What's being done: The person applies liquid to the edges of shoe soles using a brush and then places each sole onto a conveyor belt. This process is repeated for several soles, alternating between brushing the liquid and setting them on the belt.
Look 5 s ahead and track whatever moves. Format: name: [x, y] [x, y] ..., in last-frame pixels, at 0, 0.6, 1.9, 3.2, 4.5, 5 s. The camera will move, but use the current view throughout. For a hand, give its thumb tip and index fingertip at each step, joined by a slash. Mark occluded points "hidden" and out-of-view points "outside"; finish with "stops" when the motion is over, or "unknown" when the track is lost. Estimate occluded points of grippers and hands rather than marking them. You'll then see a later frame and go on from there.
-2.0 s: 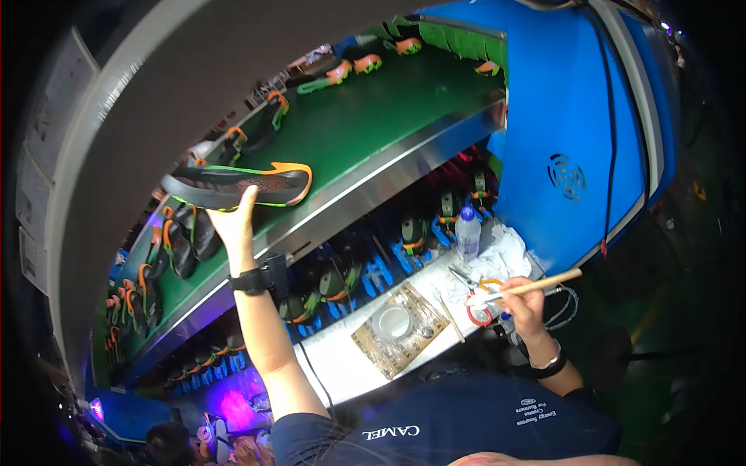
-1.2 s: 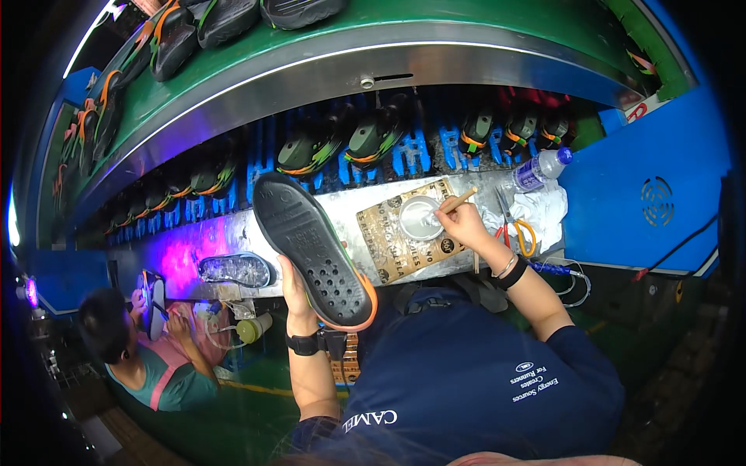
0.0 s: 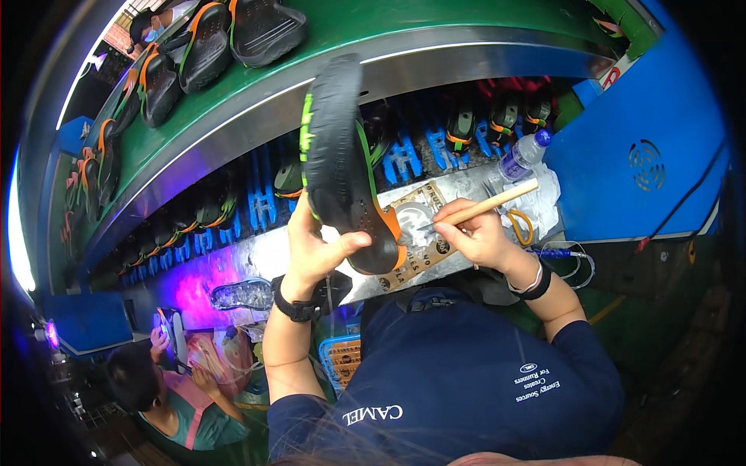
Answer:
wooden-handled brush: [478, 207] [494, 219] [499, 224] [495, 189] [583, 234] [583, 228]
black sole with orange heel: [347, 169] [360, 154] [369, 180] [384, 219] [597, 4] [597, 4]
black sole with orange heel: [266, 29] [266, 29] [266, 29] [266, 29] outside outside
left hand: [369, 240]/[338, 178] [390, 248]/[324, 160] [378, 209]/[363, 174] [395, 232]/[377, 196] [345, 26]/[270, 11] outside/[139, 1]
right hand: [441, 229]/[438, 221] [444, 236]/[442, 231] [449, 233]/[450, 231] [441, 178]/[444, 180] [562, 224]/[563, 217] [557, 217]/[558, 211]

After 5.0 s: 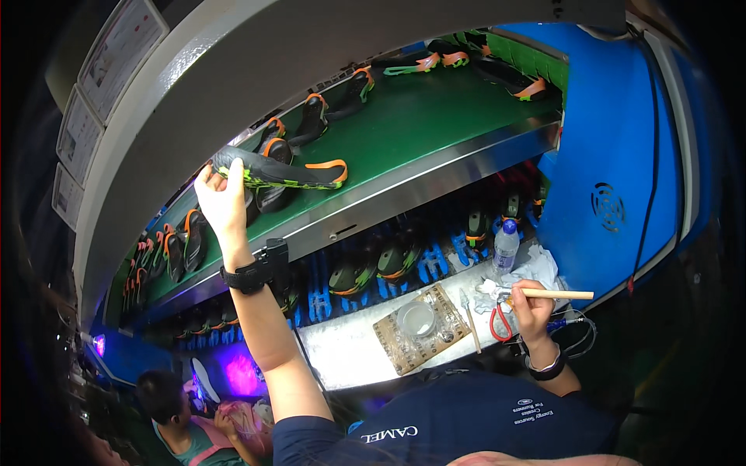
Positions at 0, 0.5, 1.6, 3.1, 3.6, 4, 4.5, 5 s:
wooden-handled brush: [543, 294] [497, 286] [441, 310] [448, 306] [455, 299] [458, 293] [444, 300] [453, 276]
black sole with orange heel: [280, 172] [281, 224] [336, 310] [330, 275] [328, 268] [347, 274] [357, 276] [372, 286]
left hand: [241, 160]/[212, 165] [276, 232]/[268, 214] [319, 315]/[338, 302] [367, 322]/[354, 293] [353, 306]/[346, 281] [358, 286]/[359, 270] [369, 288]/[372, 276] [386, 302]/[387, 284]
right hand: [514, 291]/[515, 286] [462, 300]/[464, 300] [431, 324]/[432, 320] [412, 320]/[413, 316] [421, 314]/[422, 310] [418, 303]/[419, 299] [410, 302]/[411, 298] [421, 272]/[421, 266]

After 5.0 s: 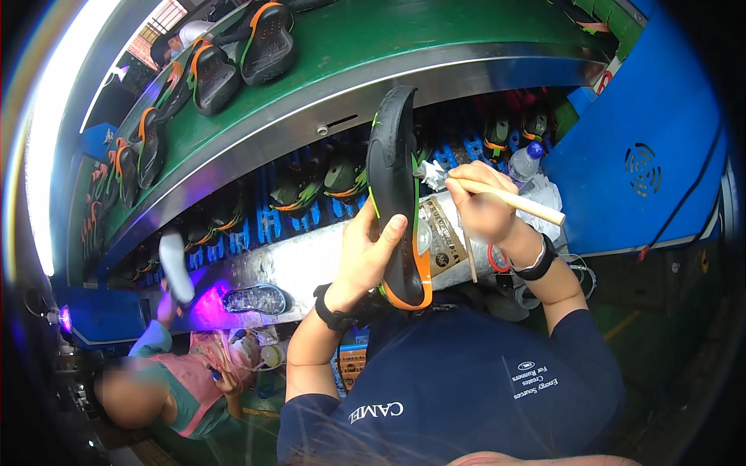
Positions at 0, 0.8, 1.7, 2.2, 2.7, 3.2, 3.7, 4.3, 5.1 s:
wooden-handled brush: [495, 195] [607, 244] [588, 262] [590, 261] [588, 260] [585, 270] [574, 257] [448, 217] [447, 214]
black sole with orange heel: [396, 196] [526, 148] [606, 30] [618, 6] [618, 6] [618, 6] [618, 6] hidden hidden
black sole with orange heel: hidden outside hidden hidden hidden [425, 10] outside [332, 284] [320, 286]
left hand: [403, 218]/[399, 192] [445, 117]/[477, 129] [303, 55]/[295, 55] [301, 23]/[295, 18] outside outside outside [333, 281]/[367, 279] [328, 268]/[350, 269]
right hand: [451, 181]/[455, 174] [578, 223]/[582, 214] [564, 240]/[564, 240] [570, 240]/[569, 239] [567, 239]/[568, 238] [565, 249]/[566, 246] [550, 243]/[551, 239] [433, 227]/[434, 224] [427, 225]/[429, 223]

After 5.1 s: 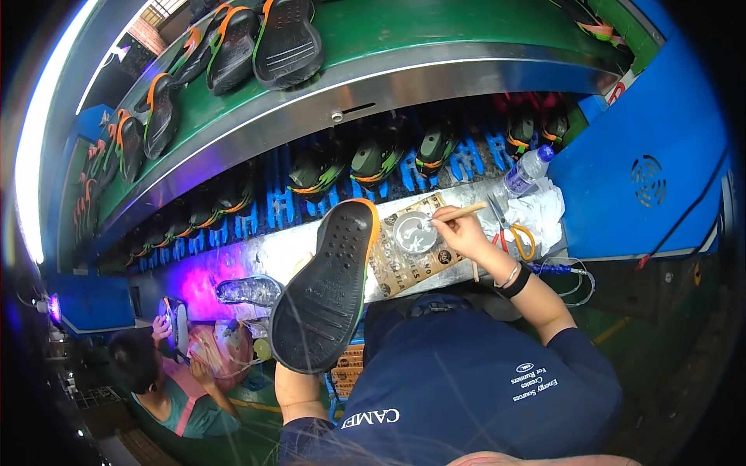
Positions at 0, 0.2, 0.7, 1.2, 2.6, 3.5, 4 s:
wooden-handled brush: [455, 214] [479, 208] [458, 211] [472, 215] [491, 272] [598, 304] [591, 287]
black sole with orange heel: [326, 287] [342, 287] [355, 293] [370, 282] [407, 245] outside outside
left hand: [335, 268]/[357, 269] [338, 262]/[359, 263] [354, 266]/[370, 268] [357, 242]/[371, 227] [381, 217]/[363, 183] outside outside
right hand: [435, 225]/[436, 222] [441, 214]/[442, 208] [419, 216]/[420, 212] [430, 230]/[431, 227] [442, 279]/[446, 280] [579, 288]/[577, 287] [571, 270]/[568, 270]

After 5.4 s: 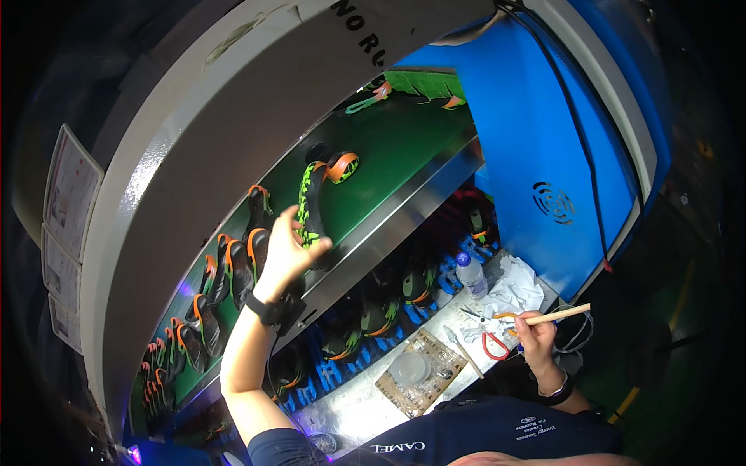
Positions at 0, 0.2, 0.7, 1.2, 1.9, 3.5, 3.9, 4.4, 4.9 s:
wooden-handled brush: [548, 317] [550, 322] [558, 325] [547, 315] [420, 354] [391, 357] [400, 356] [413, 346] [411, 365]
black sole with orange heel: [311, 212] [309, 219] [331, 203] [286, 239] [340, 450] [337, 428] [333, 422] [339, 416] [343, 404]
left hand: [325, 243]/[297, 209] [324, 194]/[298, 201] [345, 186]/[339, 195] [267, 201]/[294, 204] [335, 437]/[358, 427] [341, 402]/[361, 399] [340, 395]/[360, 388] [340, 387]/[361, 380] [344, 374]/[357, 365]
right hand: [519, 321]/[518, 319] [520, 325]/[519, 323] [529, 326]/[529, 326] [498, 331]/[498, 328] [418, 362]/[422, 357] [374, 370]/[372, 367] [384, 374]/[383, 371] [391, 367]/[391, 366] [388, 381]/[387, 379]

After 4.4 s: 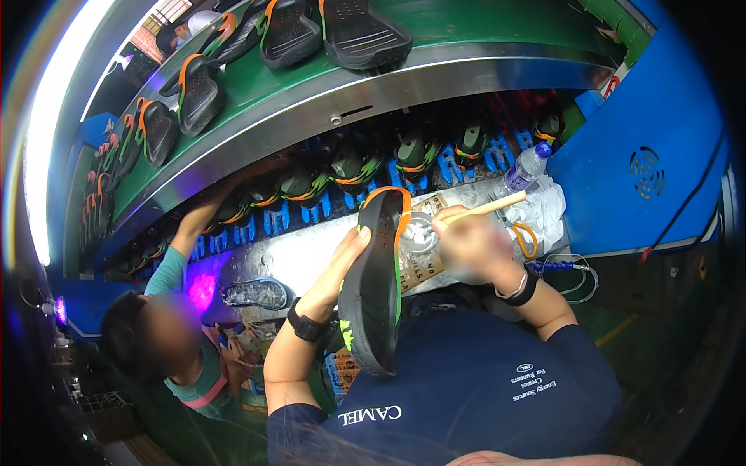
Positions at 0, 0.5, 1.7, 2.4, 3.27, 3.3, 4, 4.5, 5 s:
wooden-handled brush: [478, 211] [473, 233] [616, 294] [606, 285] [607, 260] [607, 260] [610, 272] [564, 227] [440, 218]
black sole with orange heel: [375, 280] [389, 261] outside outside outside outside outside hidden hidden
black sole with orange heel: [365, 34] [365, 34] [365, 34] [365, 34] [365, 34] [365, 34] [348, 2] [336, 134] [320, 253]
left hand: [365, 229]/[385, 228] [381, 213]/[384, 206] [471, 2]/outside outside [427, 61]/[343, 35] [421, 70]/[336, 48] outside [354, 195]/[345, 148] [307, 282]/[319, 253]
right hand: [436, 225]/[436, 224] [432, 243]/[432, 239] [594, 282]/[590, 278] [589, 270]/[584, 271] [588, 250]/[584, 248] [588, 252]/[584, 249] [591, 262]/[586, 259] [528, 233]/[526, 225] [430, 228]/[432, 226]

